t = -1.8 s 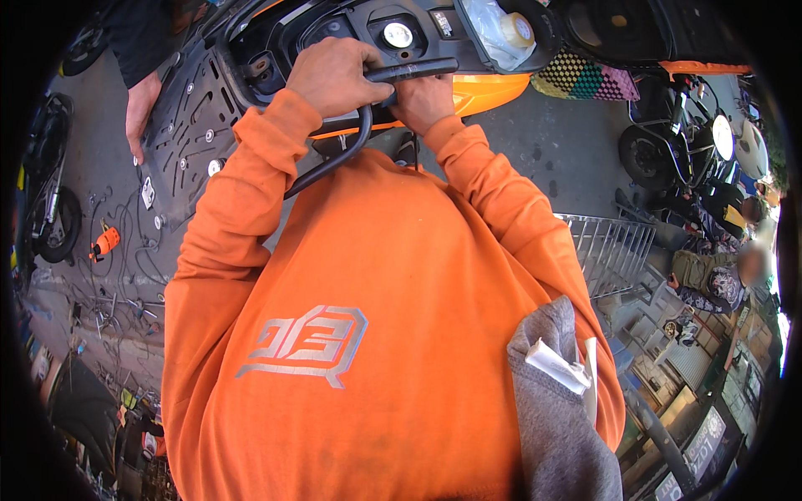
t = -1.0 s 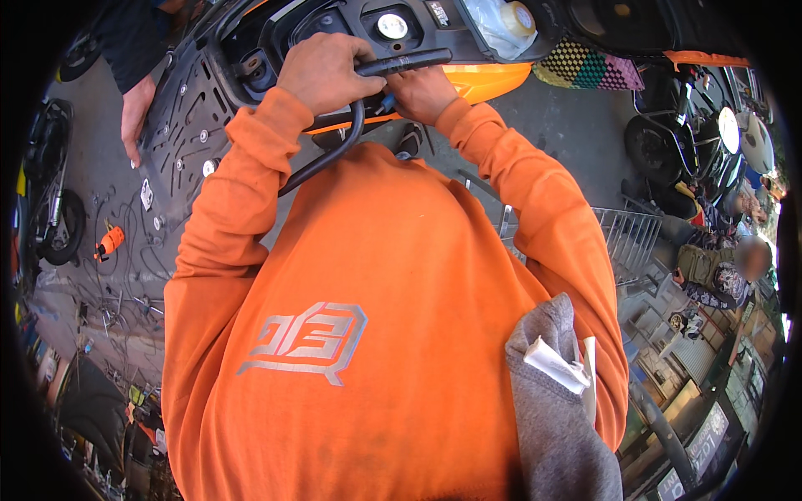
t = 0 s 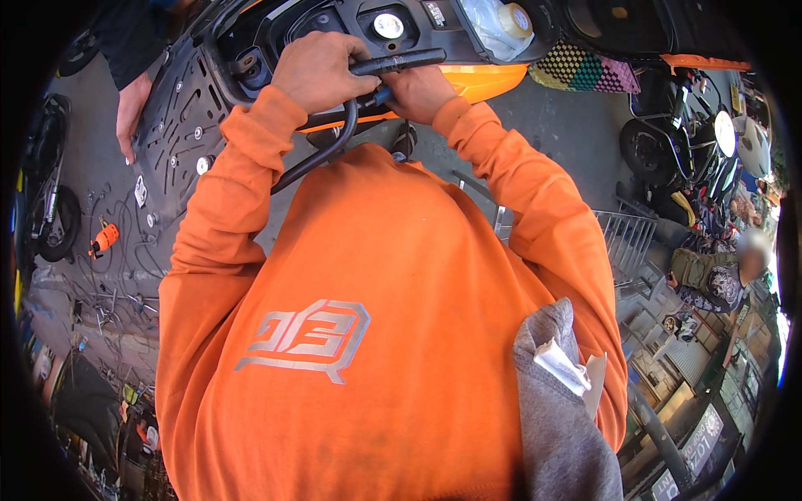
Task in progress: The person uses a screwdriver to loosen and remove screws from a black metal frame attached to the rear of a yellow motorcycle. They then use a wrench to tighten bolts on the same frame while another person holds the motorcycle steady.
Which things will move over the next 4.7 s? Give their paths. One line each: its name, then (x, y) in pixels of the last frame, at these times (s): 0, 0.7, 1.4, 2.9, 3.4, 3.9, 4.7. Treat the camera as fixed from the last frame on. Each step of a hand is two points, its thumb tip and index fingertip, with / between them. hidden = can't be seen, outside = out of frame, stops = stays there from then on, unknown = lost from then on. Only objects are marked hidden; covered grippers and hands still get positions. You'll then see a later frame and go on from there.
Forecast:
blue T-handle hex wrench: (383, 95) (391, 122) (384, 91) hidden hidden hidden hidden
left hand: (370, 81)/(360, 64) (373, 81)/(361, 64) (374, 81)/(363, 63) (359, 94)/(351, 70) (370, 91)/(359, 71) stops
right hand: (380, 94)/(376, 67) (384, 89)/(380, 64) (383, 96)/(395, 81) (379, 104)/(386, 98) (377, 87)/(384, 90) stops

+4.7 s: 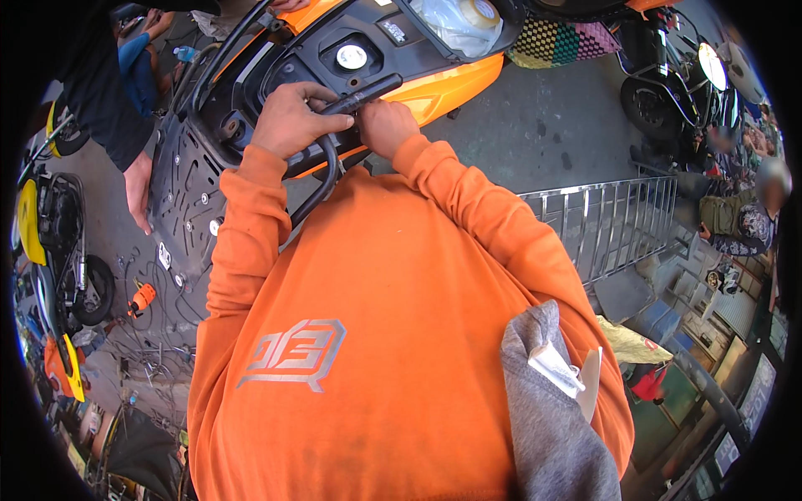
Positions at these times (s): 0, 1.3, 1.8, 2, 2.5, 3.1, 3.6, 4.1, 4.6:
blue T-handle hex wrench: hidden hidden hidden hidden (461, 149) (449, 163) (448, 163) (486, 143) hidden
small silver bolt: hidden hidden hidden (371, 114) (449, 105) (439, 136) (431, 140) (385, 120) (370, 123)
left hand: (344, 122)/(329, 101) (346, 122)/(330, 101) (348, 122)/(332, 102) (353, 123)/(329, 109) (353, 118)/(327, 130) (358, 131)/(329, 147) (360, 148)/(333, 157) (362, 152)/(329, 166) (360, 153)/(332, 168)
right hand: (358, 125)/(363, 118) (359, 121)/(369, 116) (362, 124)/(365, 118) (377, 120)/(382, 116) (468, 112)/(460, 109) (455, 132)/(450, 136) (455, 148)/(448, 143) (406, 134)/(401, 127) (386, 129)/(385, 127)

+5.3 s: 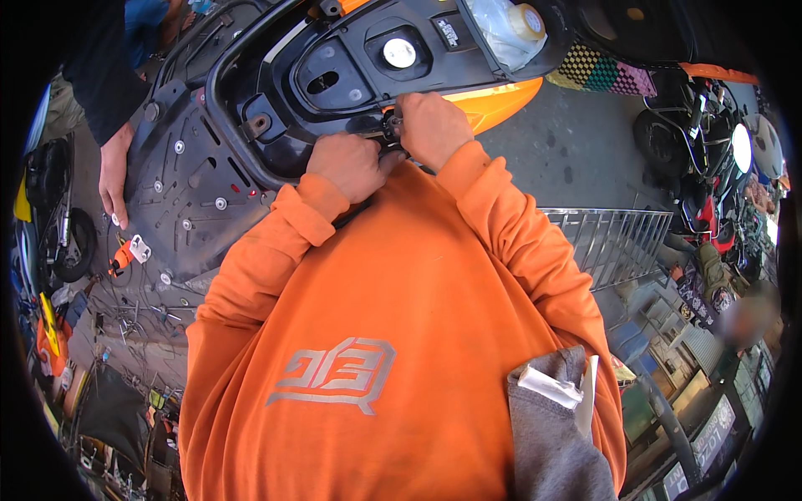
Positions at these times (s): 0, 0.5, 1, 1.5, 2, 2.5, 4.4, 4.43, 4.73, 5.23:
black metal luggage rack with plate: (208, 169) (209, 166) (210, 160) (215, 152) (217, 152) (214, 161) (220, 154) stops
left hand: (398, 157)/(361, 168) (396, 145)/(365, 146) (139, 268)/(156, 253) (146, 261)/(149, 240) (143, 274)/(147, 249) (200, 279)/(147, 272) (195, 276)/(150, 270) (197, 277)/(150, 269) (204, 280)/(149, 273) (186, 272)/(149, 269)
right hand: (408, 125)/(411, 119) (408, 120)/(412, 117) (401, 123)/(412, 117) (409, 119)/(415, 111) (405, 122)/(414, 117) (408, 123)/(413, 120) (413, 117)/(409, 110) (412, 117)/(409, 111) (398, 111)/(417, 110) (402, 120)/(414, 108)

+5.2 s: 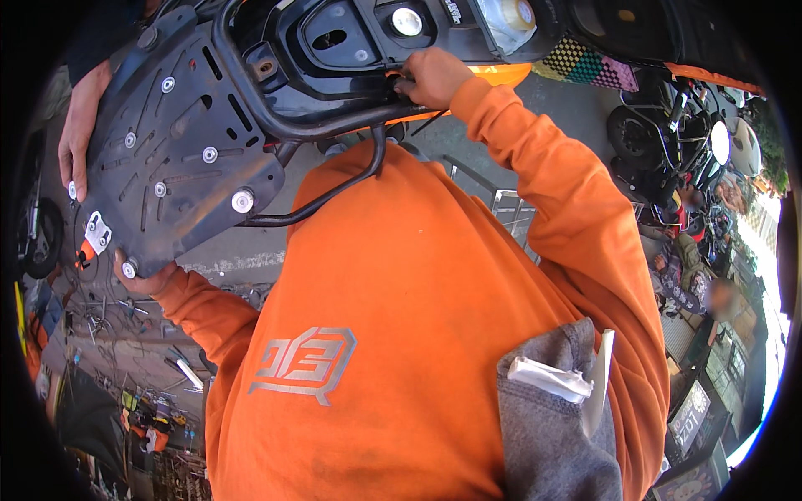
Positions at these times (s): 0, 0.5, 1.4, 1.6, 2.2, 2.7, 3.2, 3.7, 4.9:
blue T-handle hex wrench: (429, 121) (449, 125) (426, 127) (429, 126) (428, 125) (434, 123) (428, 121) (428, 123) (541, 131)
left hand: (156, 251)/(116, 250) (160, 248)/(113, 249) (168, 256)/(110, 255) (167, 253)/(112, 256) (170, 248)/(115, 256) (171, 253)/(117, 250) (162, 249)/(116, 247) (135, 248)/(116, 239) (125, 244)/(112, 234)
right hand: (399, 89)/(411, 79) (420, 93)/(413, 85) (397, 89)/(406, 85) (394, 85)/(407, 86) (398, 87)/(412, 86) (397, 84)/(409, 85) (390, 82)/(406, 81) (393, 79)/(409, 82) (529, 135)/(519, 132)

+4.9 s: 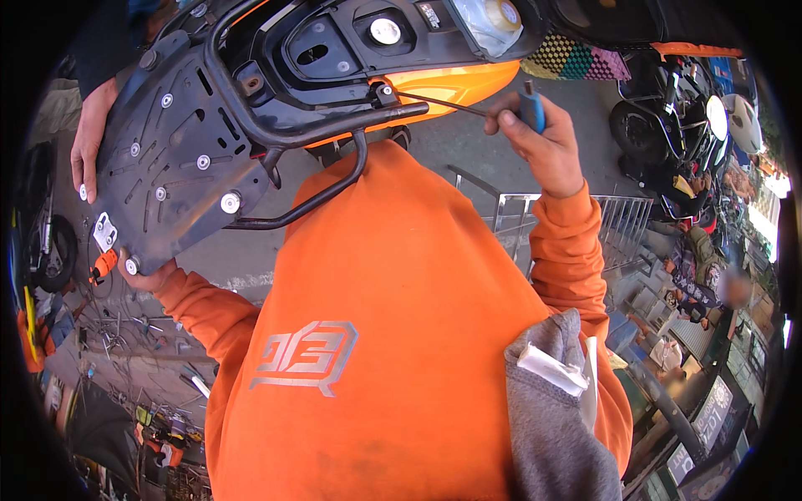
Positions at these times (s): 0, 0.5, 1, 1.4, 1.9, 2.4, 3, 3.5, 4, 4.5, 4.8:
blue T-handle hex wrench: (516, 113) (479, 88) (475, 63) (482, 93) (470, 76) (469, 74) (471, 79) (479, 79) (449, 82) (453, 78) (453, 76)
left hand: (135, 253)/(123, 243) (147, 252)/(124, 246) (128, 254)/(129, 233) (125, 250)/(127, 226) (123, 249)/(128, 223) (124, 257)/(126, 232) (122, 261)/(123, 238) (124, 253)/(126, 232) stops
right hand: (503, 117)/(495, 118) (456, 99)/(452, 94) (464, 31)/(449, 33) (470, 120)/(487, 50) (451, 69)/(474, 69) (490, 92)/(456, 51) (475, 35)/(473, 86) (495, 95)/(496, 45) (458, 80)/(503, 119) (436, 85)/(429, 74) (476, 38)/(458, 27)

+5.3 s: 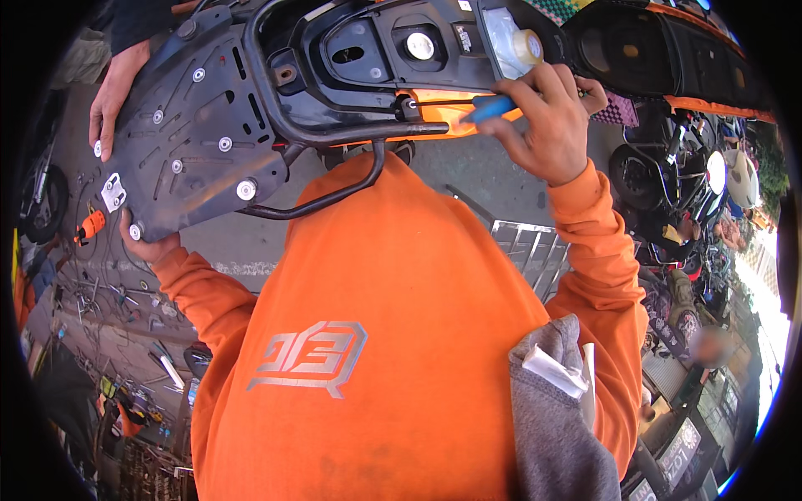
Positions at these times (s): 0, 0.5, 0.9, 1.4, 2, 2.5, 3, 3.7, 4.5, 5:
blue T-handle hex wrench: (486, 106) (504, 116) (493, 112) (485, 106) (511, 120) (492, 105) (476, 95) (479, 80) (453, 86) (469, 95)
left hand: (122, 213)/(130, 191) (124, 214)/(130, 193) (124, 215)/(131, 192) (126, 213)/(132, 191) (125, 213)/(133, 191) (120, 213)/(127, 195) (84, 202)/(87, 202) (381, 113)/(381, 81) (428, 104)/(429, 94) (427, 102)/(428, 93)
right hand: (479, 121)/(507, 95) (508, 127)/(510, 90) (486, 87)/(511, 71) (480, 120)/(501, 88) (526, 98)/(521, 87) (486, 116)/(516, 103) (479, 83)/(474, 59) (469, 96)/(502, 102) (469, 101)/(478, 81) (499, 152)/(484, 85)

